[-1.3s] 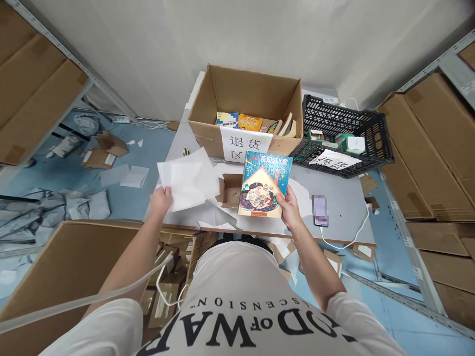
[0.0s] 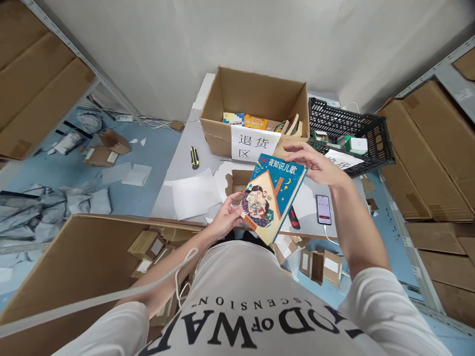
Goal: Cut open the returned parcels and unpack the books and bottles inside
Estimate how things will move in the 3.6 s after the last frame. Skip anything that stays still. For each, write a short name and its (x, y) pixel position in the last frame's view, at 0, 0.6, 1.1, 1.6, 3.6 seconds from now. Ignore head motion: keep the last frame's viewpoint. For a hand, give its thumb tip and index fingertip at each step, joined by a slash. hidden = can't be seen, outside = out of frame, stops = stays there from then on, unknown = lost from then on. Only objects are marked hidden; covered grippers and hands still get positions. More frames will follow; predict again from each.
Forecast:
blue children's picture book: (272, 197) (262, 184) (264, 185) (270, 187) hidden
left hand: (244, 208)/(245, 197) (246, 209)/(243, 210) (247, 211)/(240, 214) (250, 207)/(241, 193) (228, 208)/(224, 205)
right hand: (291, 172)/(285, 163) (266, 154)/(264, 157) (280, 156)/(271, 148) (279, 159)/(271, 151) unknown

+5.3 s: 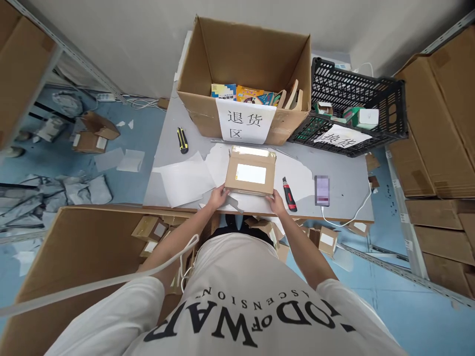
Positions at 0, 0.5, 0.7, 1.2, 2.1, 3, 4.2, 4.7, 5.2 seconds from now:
translucent white sleeve: (186, 180) (186, 180) (186, 180) (186, 180) (186, 180) (186, 180) (254, 206) hidden hidden
small cardboard box with open flaps: (251, 172) (250, 178) (249, 176) (247, 174) (245, 174) (248, 175) (303, 231) (320, 272) hidden
red and black utility knife: (289, 195) (289, 195) (289, 195) (284, 167) (245, 176) (294, 188) stops
left hand: (230, 191)/(229, 185) (236, 189)/(227, 178) (236, 187)/(228, 178) (237, 186)/(226, 178) (236, 186)/(227, 178) (237, 188)/(229, 178) (260, 220)/(264, 214) unknown
right hand: (266, 197)/(268, 190) (272, 181)/(274, 189) (272, 181)/(272, 187) (286, 178)/(285, 165) (252, 180)/(236, 176) (300, 189)/(299, 187) (335, 266)/(319, 247) (336, 308)/(330, 290) (324, 258)/(317, 246)

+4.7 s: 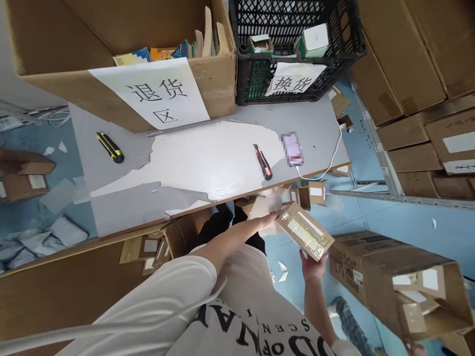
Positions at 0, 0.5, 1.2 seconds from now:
right hand: (327, 255)/(319, 241) (307, 216)/(300, 206) (175, 191)/(171, 179)

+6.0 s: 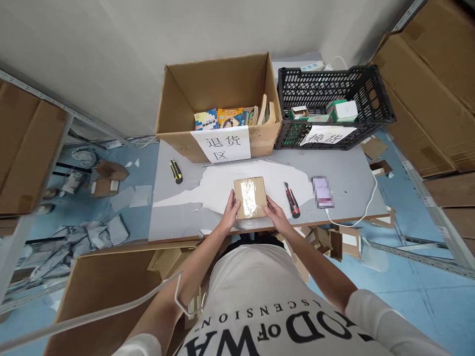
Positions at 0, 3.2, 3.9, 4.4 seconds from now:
left hand: (240, 200)/(235, 189) (230, 209)/(231, 202) (228, 206)/(229, 206) (232, 225)/(232, 214)

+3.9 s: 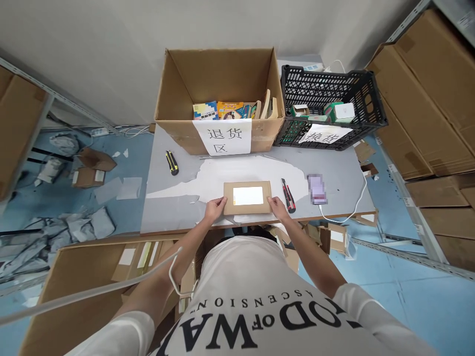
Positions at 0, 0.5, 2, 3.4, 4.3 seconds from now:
left hand: (226, 199)/(226, 200) (229, 218)/(229, 208) (226, 208)/(227, 205) (226, 207)/(224, 195) (230, 203)/(226, 195)
right hand: (268, 198)/(270, 203) (268, 217)/(267, 204) unknown

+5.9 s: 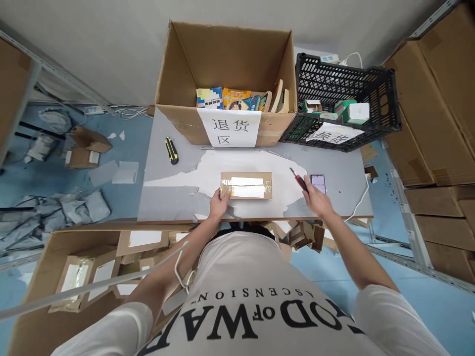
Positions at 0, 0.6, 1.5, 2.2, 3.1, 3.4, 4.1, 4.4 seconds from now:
red and black utility knife: (301, 182) (282, 196) hidden (278, 204) (262, 163) (266, 170) (269, 204) (276, 180)
left hand: (229, 193)/(224, 187) (244, 199)/(239, 178) (246, 202)/(240, 180) (224, 173)/(225, 166) (235, 213)/(234, 206) (232, 212)/(231, 201) (227, 164)/(228, 162) (217, 184)/(217, 180)
right hand: (303, 192)/(302, 178) (282, 201)/(282, 190) unknown

